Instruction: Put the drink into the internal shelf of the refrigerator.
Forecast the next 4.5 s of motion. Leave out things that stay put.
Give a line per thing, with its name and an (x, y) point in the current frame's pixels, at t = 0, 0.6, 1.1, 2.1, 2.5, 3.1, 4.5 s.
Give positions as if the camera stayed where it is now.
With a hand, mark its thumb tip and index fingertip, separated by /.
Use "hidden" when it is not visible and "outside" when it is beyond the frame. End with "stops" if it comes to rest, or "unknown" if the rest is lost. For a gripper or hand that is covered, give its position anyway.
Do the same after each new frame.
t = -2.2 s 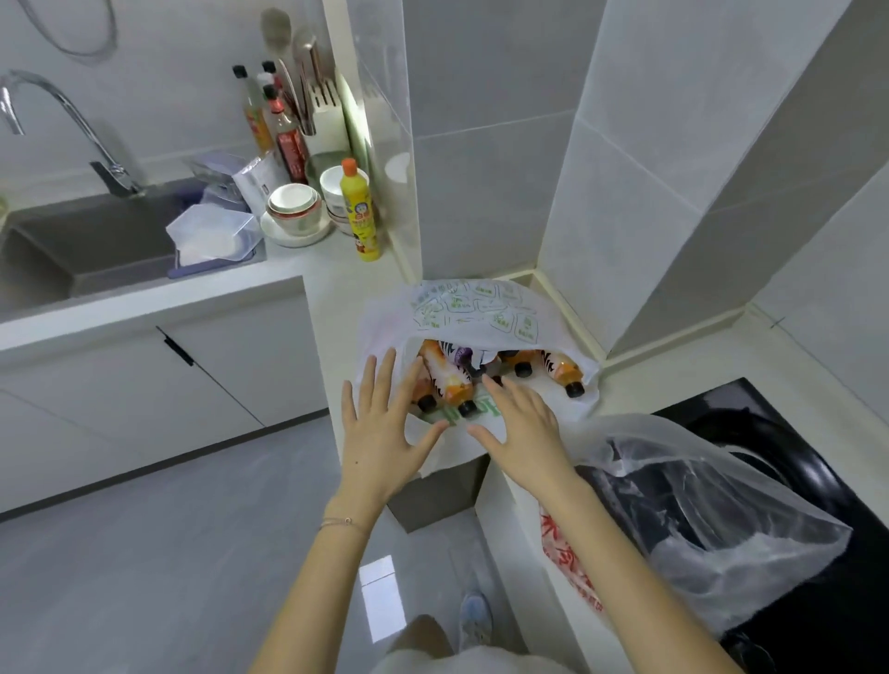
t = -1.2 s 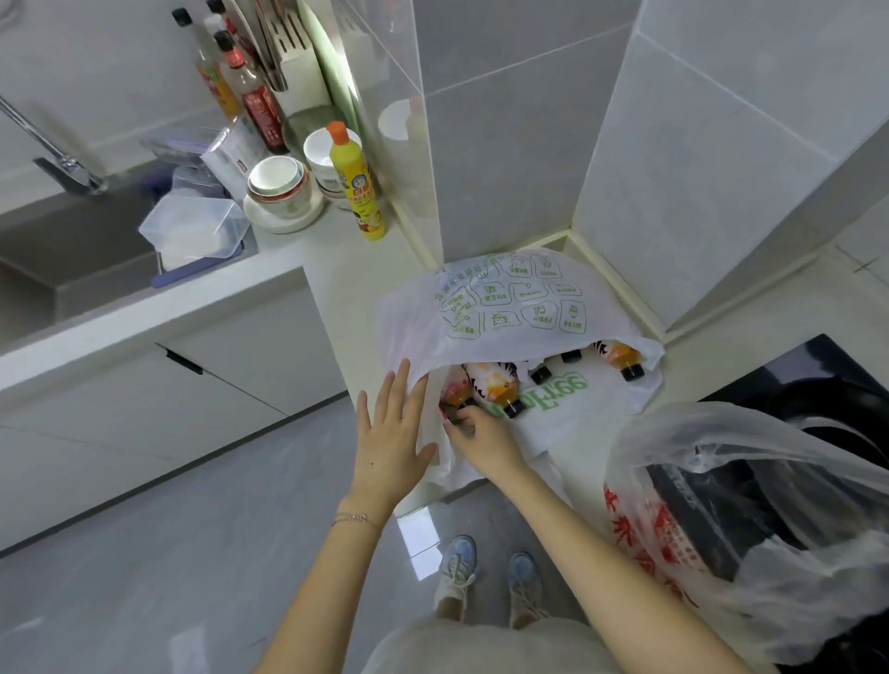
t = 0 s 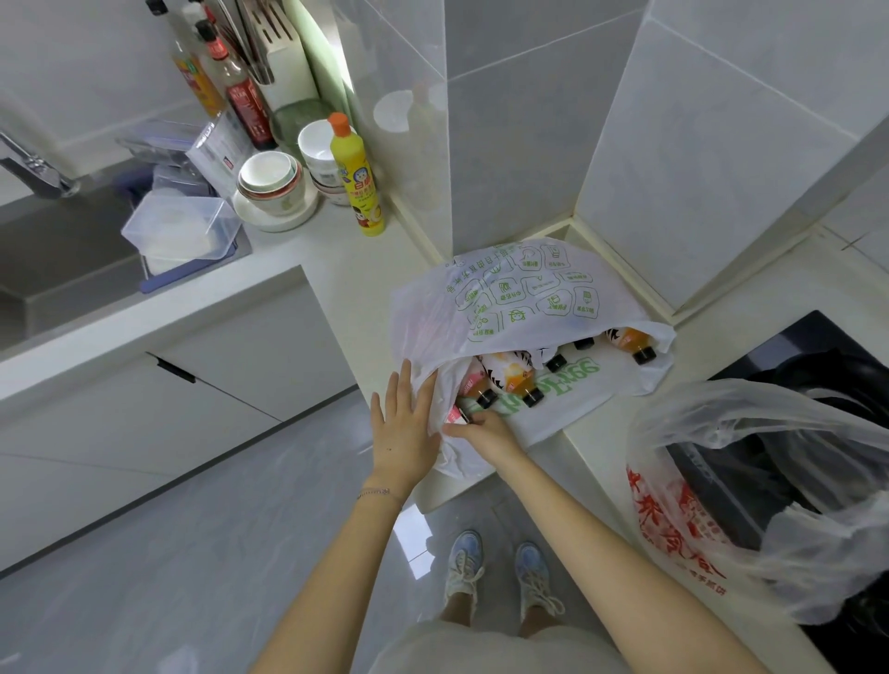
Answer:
blue and white milk carton: (457, 414) (474, 388) (521, 392) (496, 390) (509, 390) (482, 365) (484, 344)
left hand: (431, 432)/(426, 371) (452, 428)/(445, 368) (524, 416)/(502, 359) (508, 414)/(485, 347) (522, 416)/(507, 350) (499, 375)/(478, 332) (505, 371)/(485, 324)
right hand: (442, 426)/(450, 418) (460, 402)/(486, 387) (493, 408)/(518, 370) (523, 348)/(534, 320) (538, 346)/(529, 341) (527, 329)/(526, 308) (567, 312)/(572, 302)

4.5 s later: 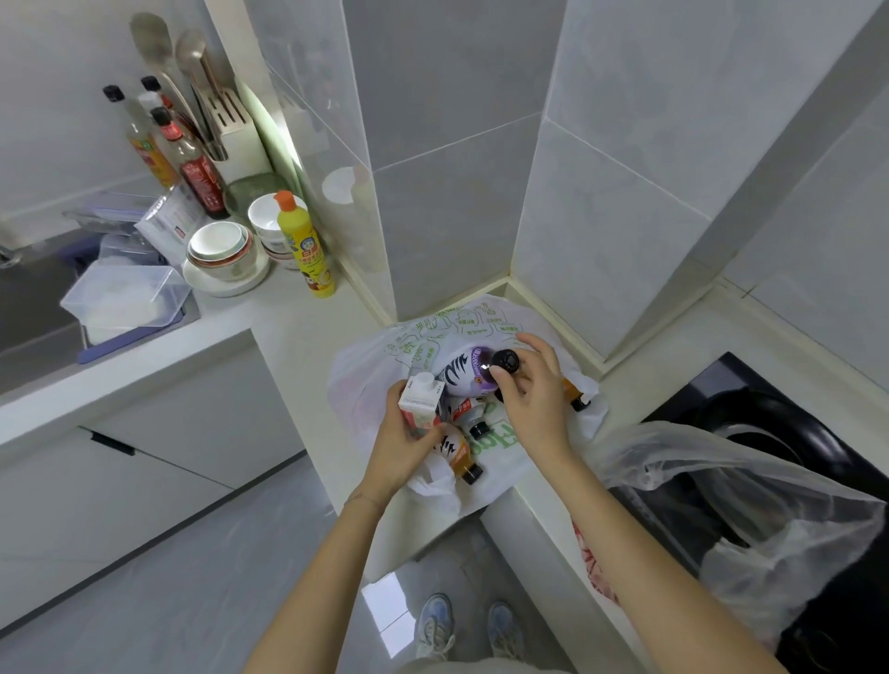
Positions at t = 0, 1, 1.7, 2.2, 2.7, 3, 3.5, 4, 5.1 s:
blue and white milk carton: (422, 403) (476, 418) (413, 493) outside hidden hidden hidden hidden hidden
purple drink bottle: (472, 370) (545, 423) (499, 456) outside hidden hidden hidden hidden hidden
left hand: (444, 427)/(422, 383) (497, 439)/(466, 383) (445, 505)/(397, 465) outside unknown
right hand: (495, 369)/(500, 360) (541, 408)/(553, 389) (470, 482)/(486, 416) outside unknown

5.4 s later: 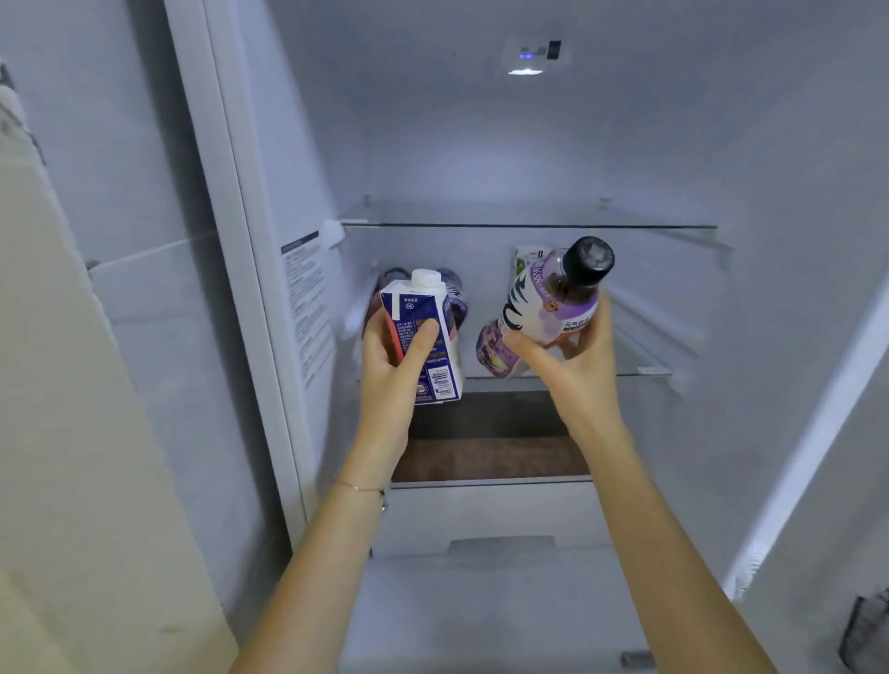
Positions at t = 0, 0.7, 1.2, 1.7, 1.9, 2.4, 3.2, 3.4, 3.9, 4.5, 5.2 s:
blue and white milk carton: (422, 341) (432, 321) (430, 329) (423, 325) (427, 324) (439, 327) (497, 330) (545, 304) (571, 305) (537, 293) (512, 279)
purple drink bottle: (543, 306) (517, 281) (504, 288) (491, 296) (493, 298) (492, 292) (522, 268) (522, 268) (517, 287) (489, 290) (484, 289)
left hand: (433, 325)/(407, 306) (443, 311)/(410, 290) (447, 321)/(408, 296) (441, 317)/(401, 290) (445, 315)/(404, 289) (457, 319)/(419, 292) (487, 313)/(478, 292) (499, 312)/(489, 284) (532, 324)/(524, 280) (505, 330)/(497, 287) (520, 328)/(497, 282)
right hand: (505, 342)/(555, 284) (487, 307)/(523, 269) (477, 307)/(502, 275) (468, 328)/(476, 283) (473, 342)/(477, 291) (470, 338)/(481, 287) (505, 324)/(502, 300) (546, 302)/(563, 275) (566, 301)/(589, 277) (536, 290)/(551, 268) (512, 297)/(517, 289)

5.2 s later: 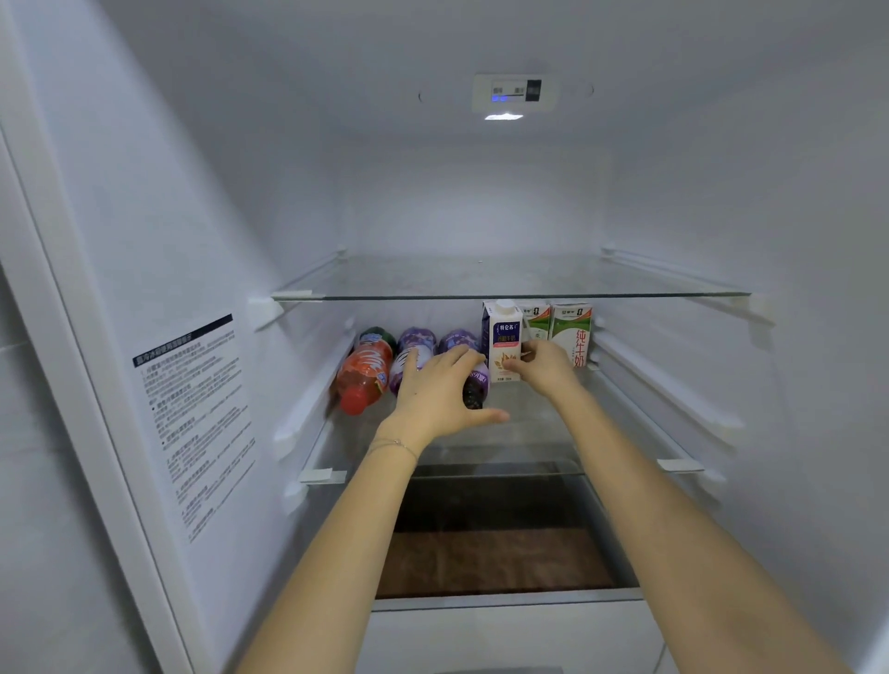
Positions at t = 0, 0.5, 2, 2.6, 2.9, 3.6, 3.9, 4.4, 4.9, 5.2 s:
left hand: (510, 407)/(483, 349) (502, 406)/(483, 344) (499, 402)/(478, 347) (585, 559)/(553, 443) outside/(777, 588) unknown
right hand: (504, 363)/(511, 352) (502, 362)/(507, 353) (512, 384)/(534, 347) (652, 581)/(695, 473) outside unknown

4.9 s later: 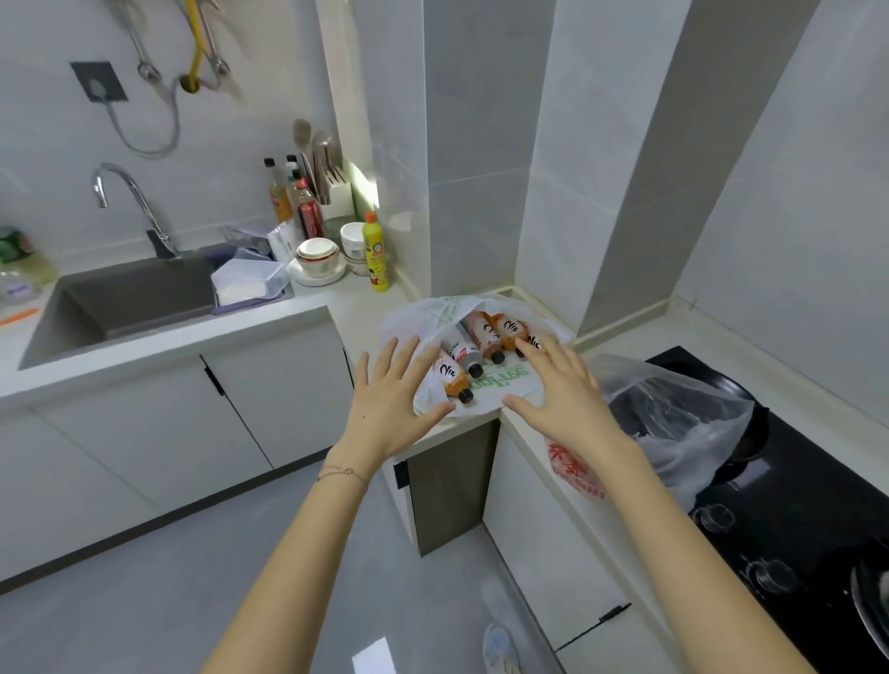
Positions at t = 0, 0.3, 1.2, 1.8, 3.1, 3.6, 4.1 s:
orange drink bottle: (451, 375) (451, 375) (451, 371) (455, 352) (444, 344) stops
left hand: (453, 398)/(437, 341) (473, 358)/(454, 319) (452, 371)/(443, 333) (451, 361)/(444, 335) (457, 353)/(446, 326) (458, 356)/(439, 332) (459, 357)/(440, 331)
right hand: (504, 393)/(518, 333) (506, 360)/(513, 316) (459, 383)/(471, 374) (459, 360)/(469, 368) (473, 367)/(488, 362) (467, 369)/(479, 378) (475, 373)/(484, 366)

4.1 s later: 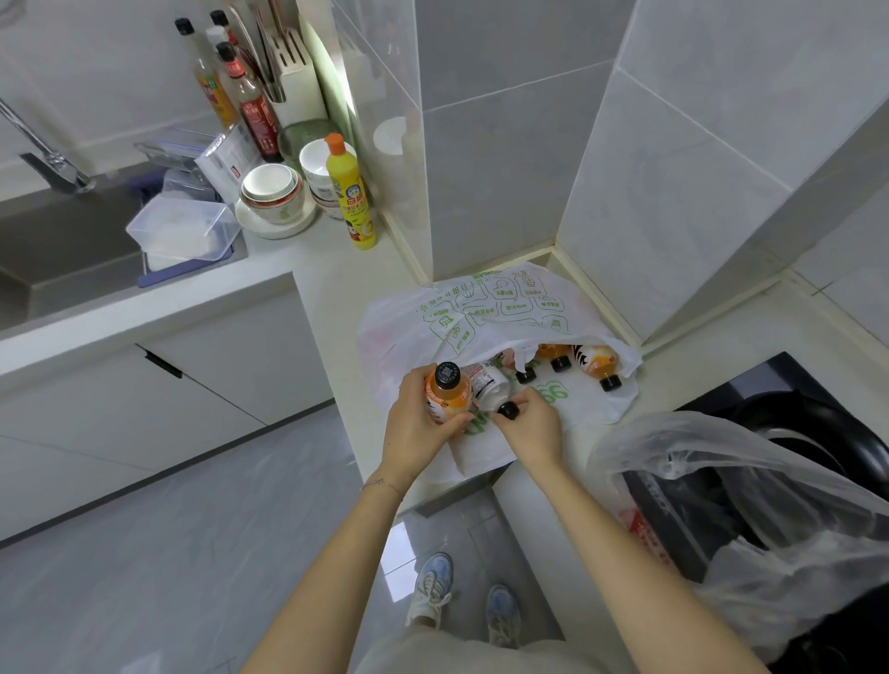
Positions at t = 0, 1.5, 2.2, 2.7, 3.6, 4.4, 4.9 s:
orange drink bottle: (447, 393) (446, 393) (451, 401) (484, 500) hidden hidden hidden
clear bottle with white label: (489, 388) (506, 384) (512, 419) (579, 499) outside hidden hidden
left hand: (471, 418)/(442, 373) (469, 416)/(440, 375) (474, 429)/(450, 389) (520, 513)/(475, 469) unknown
right hand: (494, 418)/(508, 409) (481, 404)/(523, 353) (478, 433)/(521, 398) (550, 524)/(588, 456) unknown

